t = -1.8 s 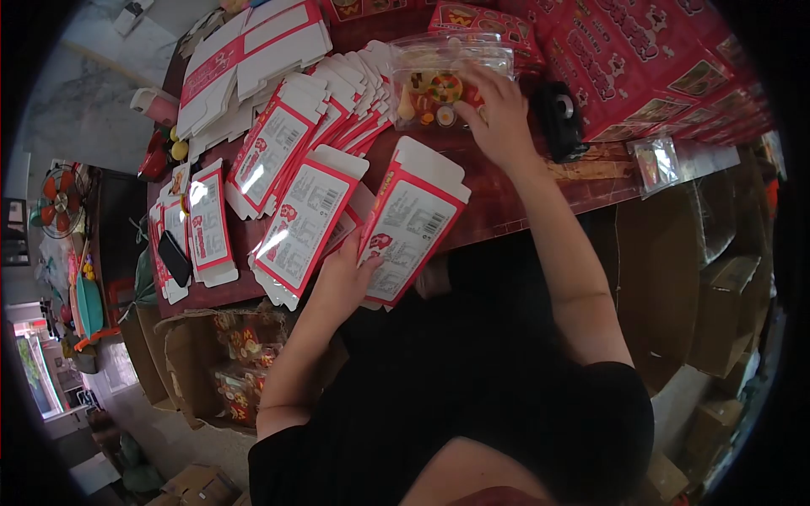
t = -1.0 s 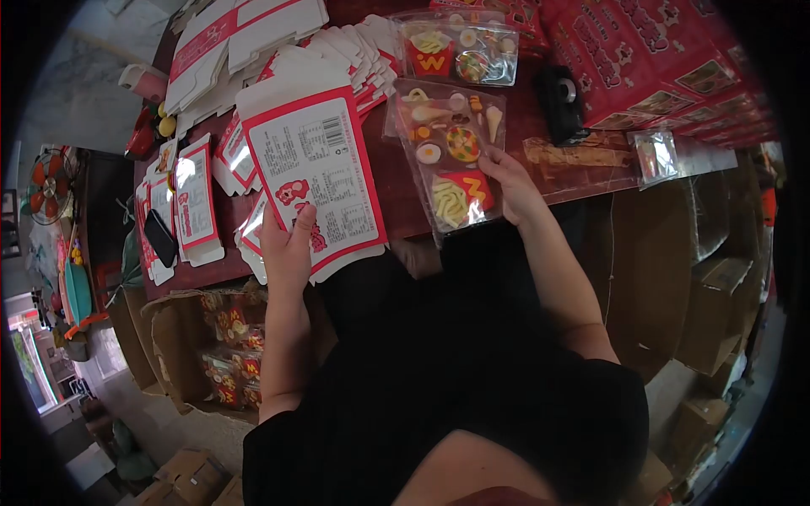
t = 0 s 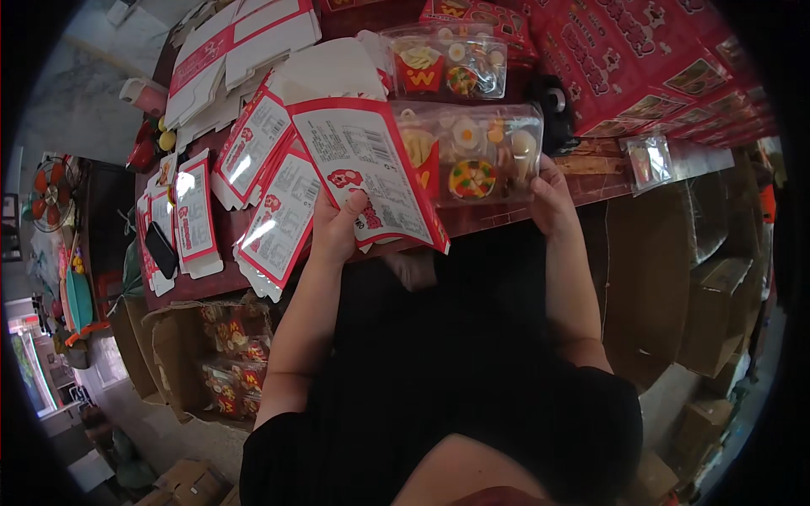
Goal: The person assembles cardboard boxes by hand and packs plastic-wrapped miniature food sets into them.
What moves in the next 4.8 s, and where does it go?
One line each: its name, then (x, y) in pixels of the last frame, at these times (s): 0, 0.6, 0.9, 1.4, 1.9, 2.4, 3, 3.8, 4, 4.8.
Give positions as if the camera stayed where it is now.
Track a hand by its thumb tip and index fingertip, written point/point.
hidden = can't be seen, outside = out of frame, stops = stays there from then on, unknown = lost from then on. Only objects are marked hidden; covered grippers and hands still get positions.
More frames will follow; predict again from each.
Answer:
red and white cardboard box: (363, 164) (269, 185) (280, 182) (338, 154) (357, 167) (413, 215) (385, 227) (276, 225) stops
red and white cardboard box: (256, 142) (256, 142) (256, 142) (256, 142) (256, 142) (256, 142) (256, 142) (256, 142) (221, 159) (403, 142)
plastic-wrapped miniature food set: (466, 154) (457, 178) (462, 166) (445, 172) (453, 147) (510, 117) hidden hidden hidden hidden
left hand: (358, 194)/(353, 166) (254, 211)/(264, 171) (265, 208)/(267, 180) (334, 188)/(326, 161) (348, 200)/(338, 177) (379, 234)/(371, 211) (358, 250)/(351, 216) (265, 150)/(241, 115) (268, 151)/(238, 115) (364, 195)/(361, 180)
right hand: (536, 180)/(519, 149) (507, 190)/(512, 172) (514, 180)/(516, 160) (500, 159)/(507, 116) (482, 163)/(473, 137) (508, 134)/(519, 107) (462, 161)/(443, 150) (449, 170)/(438, 167) (444, 180)/(434, 178) (431, 154)/(472, 112)

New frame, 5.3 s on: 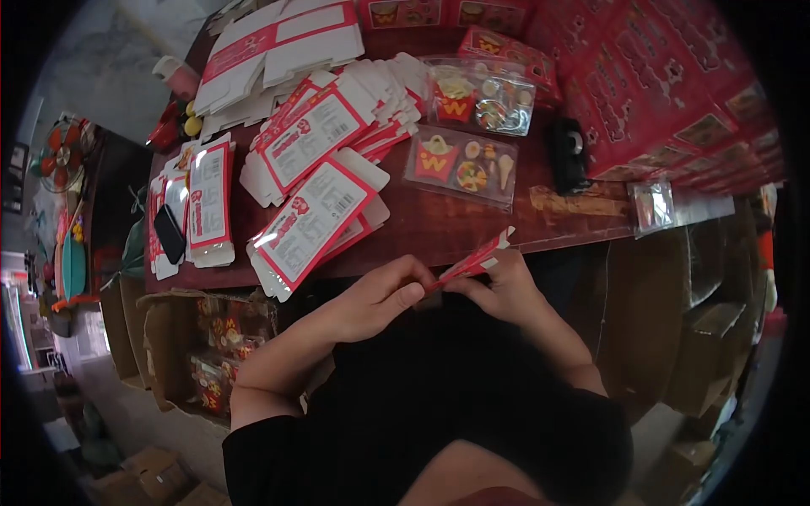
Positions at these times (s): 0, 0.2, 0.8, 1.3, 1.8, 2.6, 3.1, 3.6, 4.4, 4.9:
red and white cardboard box: (468, 263) (454, 259) (400, 241) (376, 210) (393, 213) (397, 213) (383, 219) (410, 221) stops
plastic-wrapped miniature food set: (461, 164) (461, 164) (459, 161) (521, 183) (661, 202) (655, 207) (655, 207) (655, 207) hidden hidden
plastic-wrapped miniature food set: hidden hidden hidden (506, 150) (506, 150) (506, 150) (485, 116) (497, 135) (663, 199) (654, 201)
stack of plastic-wrapped miniature food sets: (478, 99) (478, 99) (478, 99) (478, 99) (478, 99) (478, 99) (478, 99) (501, 111) (659, 208) (655, 214)
left hand: (426, 287)/(426, 289) (413, 278)/(412, 280) (373, 265)/(363, 235) (365, 229)/(349, 209) (384, 232)/(368, 210) (389, 235)/(373, 211) (376, 242)/(359, 219) (397, 238)/(378, 213) (403, 244)/(380, 215) (402, 247)/(389, 218)
right hand: (451, 288)/(450, 274) (437, 292)/(443, 279) (507, 150)/(508, 143) (575, 215)/(585, 210) (654, 227)/(650, 236) (571, 153)/(587, 141) (509, 119)/(526, 103) (522, 157)/(541, 133) (665, 209)/(650, 199) (623, 204)/(609, 194)

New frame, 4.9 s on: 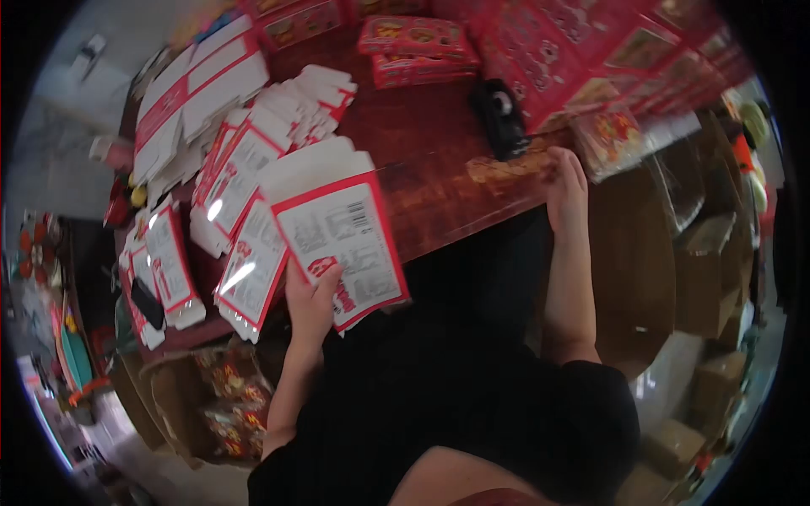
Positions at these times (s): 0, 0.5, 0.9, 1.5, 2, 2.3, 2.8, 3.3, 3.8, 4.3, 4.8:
red and white cardboard box: (339, 240) (313, 275) (346, 207) (299, 227) (305, 227) (325, 212) (288, 234) (252, 253) (269, 247) (320, 200) (438, 151)
stack of plastic-wrapped miniature food sets: hidden (216, 439) (216, 439) (204, 429) (206, 425) (206, 423) (206, 428) (199, 434) (188, 435) (181, 433) (159, 424)
left hand: (337, 266)/(318, 241) (303, 330)/(261, 294) (222, 412)/(230, 411) (205, 426)/(222, 422) (205, 428)/(218, 418) (209, 432)/(221, 420) (211, 429)/(213, 419) (209, 436)/(209, 427) (200, 434)/(198, 423) (194, 441)/(194, 422) (173, 448)/(161, 416)
right hand: (565, 155)/(549, 147) (351, 267)/(350, 236) (365, 201)/(355, 191) (300, 227)/(306, 207) (303, 231)/(310, 203) (328, 218)/(336, 191) (274, 239)/(304, 212) (241, 287)/(261, 260) (242, 286)/(261, 258) (323, 195)/(331, 175) (471, 147)/(450, 132)

